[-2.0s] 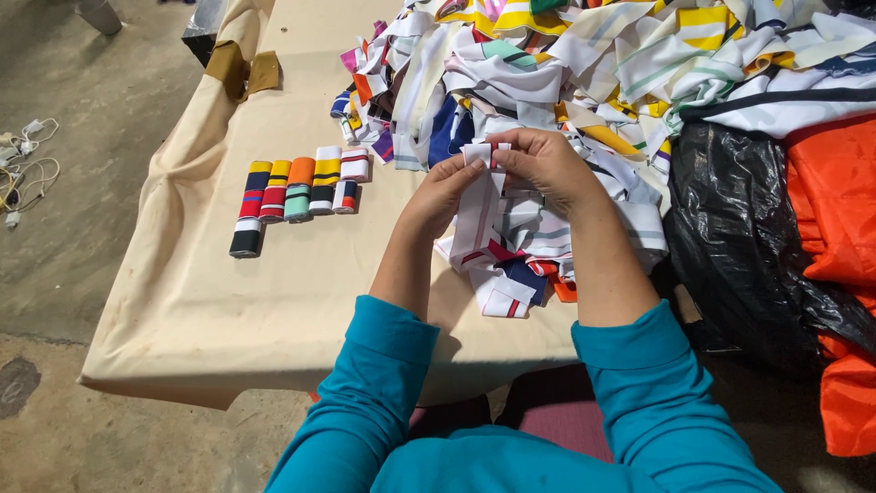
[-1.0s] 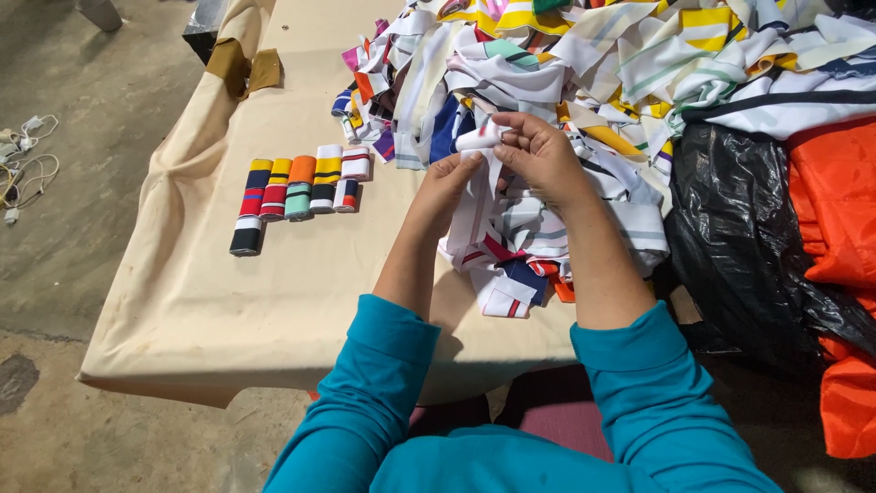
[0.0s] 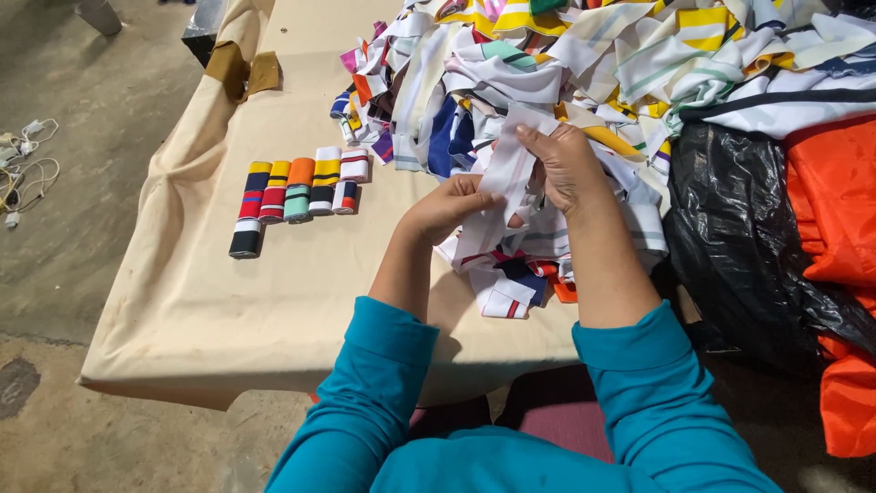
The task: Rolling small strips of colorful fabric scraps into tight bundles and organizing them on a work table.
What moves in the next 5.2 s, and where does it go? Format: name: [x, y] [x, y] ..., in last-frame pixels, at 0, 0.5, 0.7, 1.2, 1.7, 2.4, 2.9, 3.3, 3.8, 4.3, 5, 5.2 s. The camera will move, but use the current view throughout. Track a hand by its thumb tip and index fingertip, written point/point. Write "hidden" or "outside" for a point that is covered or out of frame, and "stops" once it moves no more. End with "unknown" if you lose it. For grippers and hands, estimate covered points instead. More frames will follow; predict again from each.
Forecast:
white fabric strip with red stripe: [504, 175] [491, 185] [481, 185] [481, 184] [483, 183] [492, 183] [493, 182] [496, 186] [492, 183] [485, 184] [485, 181] [491, 179]
left hand: [502, 201]/[508, 201] [487, 161]/[497, 174] [474, 154]/[485, 164] [481, 155]/[490, 158] [490, 159]/[498, 155] [494, 169]/[500, 172] [496, 178]/[503, 163] [498, 181]/[506, 174] [488, 162]/[495, 162] [491, 163]/[497, 150] [487, 157]/[495, 152] [491, 167]/[500, 167]
right hand: [516, 126]/[514, 123] [498, 142]/[482, 133] [496, 161]/[478, 147] [500, 171]/[482, 125] [494, 149]/[491, 127] [508, 132]/[500, 132] [501, 150]/[494, 140] [510, 141]/[503, 138] [508, 130]/[503, 122] [499, 150]/[503, 153] [498, 151]/[501, 144] [504, 140]/[506, 135]

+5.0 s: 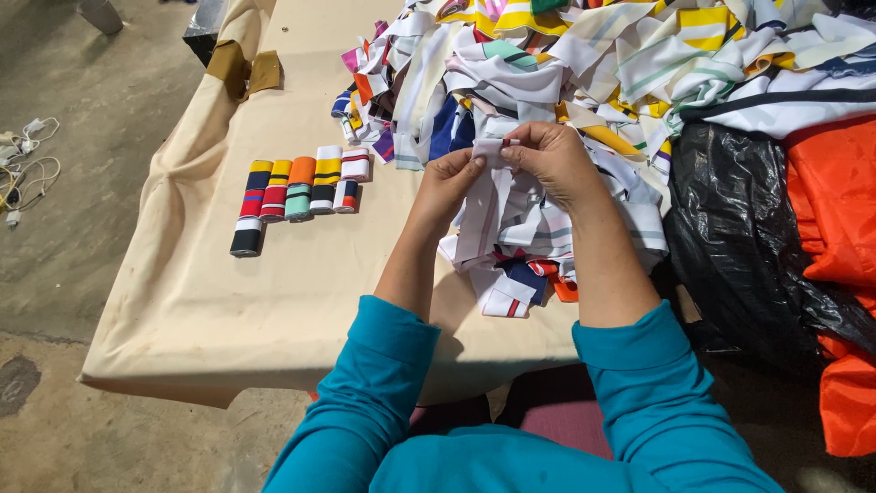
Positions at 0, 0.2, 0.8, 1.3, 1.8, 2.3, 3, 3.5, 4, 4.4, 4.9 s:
left hand: [487, 157]/[496, 152] [492, 167]/[500, 167] [480, 161]/[485, 174] [460, 154]/[482, 159] [478, 171]/[484, 149] [484, 166]/[477, 122] [478, 158]/[486, 168] [454, 141]/[483, 158] [480, 161]/[487, 155] [489, 157]/[490, 130] [485, 154]/[495, 171]
right hand: [498, 151]/[501, 144] [505, 140]/[507, 135] [493, 157]/[491, 148] [492, 171]/[480, 160] [497, 164]/[480, 148] [489, 164]/[490, 157] [490, 151]/[490, 140] [498, 165]/[481, 149] [503, 133]/[495, 116] [492, 150]/[495, 151] [495, 146]/[492, 148]

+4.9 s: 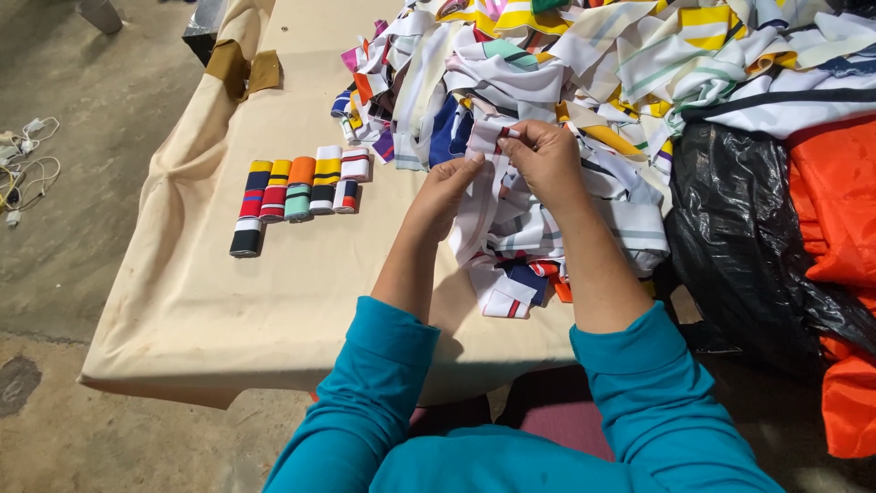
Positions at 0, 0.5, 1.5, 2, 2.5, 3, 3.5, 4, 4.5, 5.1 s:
left hand: [485, 153]/[495, 169] [472, 151]/[478, 170] [484, 158]/[490, 157] [502, 167]/[505, 179] [510, 179]/[511, 183] [482, 149]/[489, 168] [482, 150]/[489, 169] [480, 148]/[487, 167] [482, 147]/[488, 162] [483, 161]/[490, 175]
right hand: [495, 145]/[492, 146] [498, 160]/[483, 146] [489, 162]/[487, 141] [503, 142]/[502, 132] [501, 141]/[500, 134] [496, 141]/[498, 131] [493, 150]/[496, 134] [493, 152]/[496, 137] [490, 157]/[492, 142] [503, 149]/[502, 142]

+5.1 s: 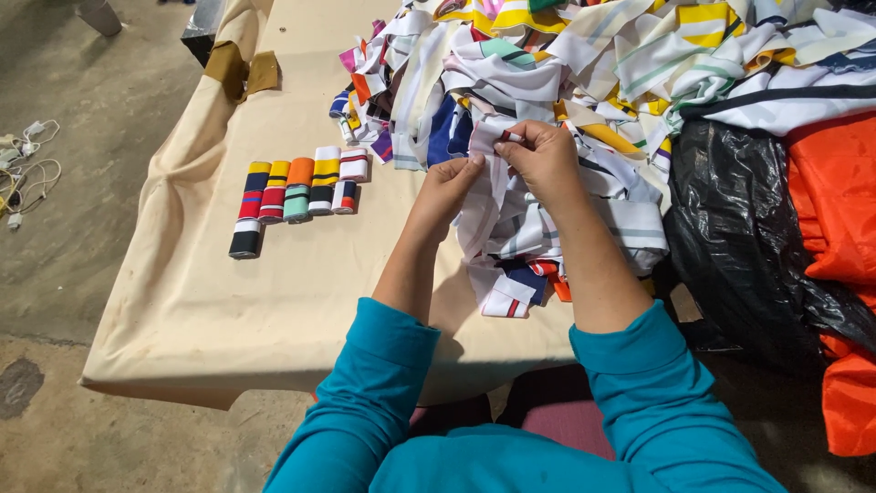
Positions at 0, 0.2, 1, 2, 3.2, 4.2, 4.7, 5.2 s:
left hand: [481, 159]/[489, 174] [470, 156]/[480, 169] [474, 152]/[481, 155] [473, 156]/[483, 163] [481, 154]/[486, 143] [476, 156]/[486, 165] [453, 142]/[479, 152] [475, 153]/[482, 145]
right hand: [501, 147]/[500, 141] [492, 147]/[489, 135] [504, 142]/[486, 123] [493, 145]/[490, 133] [483, 156]/[482, 143] [489, 141]/[488, 131] [500, 158]/[476, 141] [490, 144]/[487, 132]

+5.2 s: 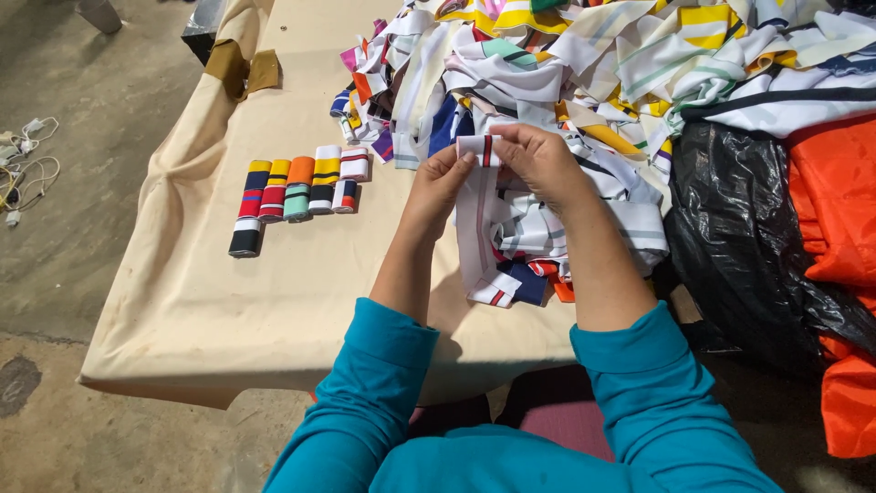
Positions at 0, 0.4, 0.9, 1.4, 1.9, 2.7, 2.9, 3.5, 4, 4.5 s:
left hand: [475, 153]/[482, 145] [486, 154]/[487, 135] [472, 152]/[483, 160] [451, 140]/[478, 152] [473, 150]/[481, 145] [474, 154]/[482, 154] [478, 159]/[485, 157] [462, 150]/[473, 163] [443, 137]/[474, 148] [470, 146]/[479, 139]
right hand: [490, 144]/[487, 133] [492, 145]/[494, 143] [489, 140]/[490, 133] [495, 152]/[479, 136] [491, 143]/[484, 126] [494, 139]/[493, 137] [494, 139]/[491, 138] [476, 151]/[475, 138] [493, 156]/[474, 140] [503, 139]/[498, 111]

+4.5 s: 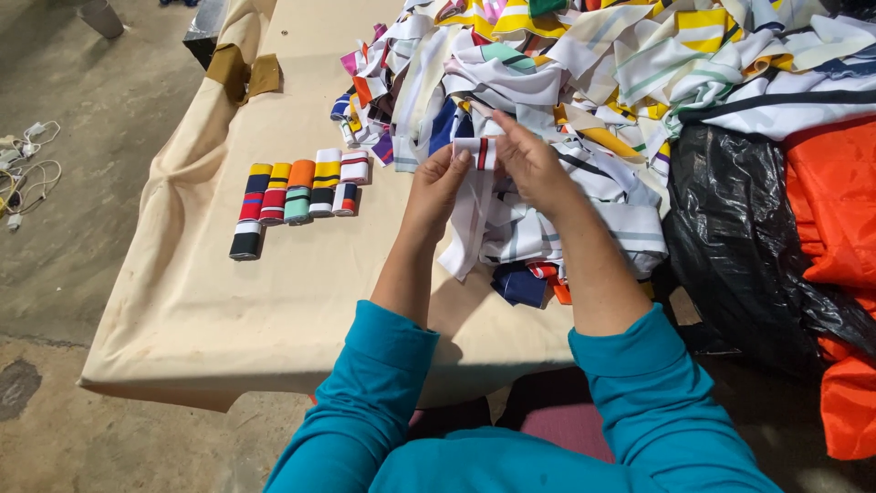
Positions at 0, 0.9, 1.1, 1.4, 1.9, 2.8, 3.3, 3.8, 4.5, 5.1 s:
left hand: [471, 149]/[480, 142] [483, 160]/[487, 155] [481, 161]/[488, 162] [478, 156]/[487, 166] [471, 152]/[478, 165] [471, 153]/[476, 136] [457, 147]/[479, 146] [470, 150]/[476, 139] [478, 155]/[497, 148] [475, 150]/[486, 153]
right hand: [504, 142]/[499, 114] [492, 143]/[493, 141] [490, 143]/[490, 143] [489, 147]/[490, 144] [488, 163]/[481, 144] [499, 139]/[490, 124] [492, 152]/[490, 143] [496, 139]/[491, 140] [508, 123]/[497, 125] [486, 149]/[490, 132]

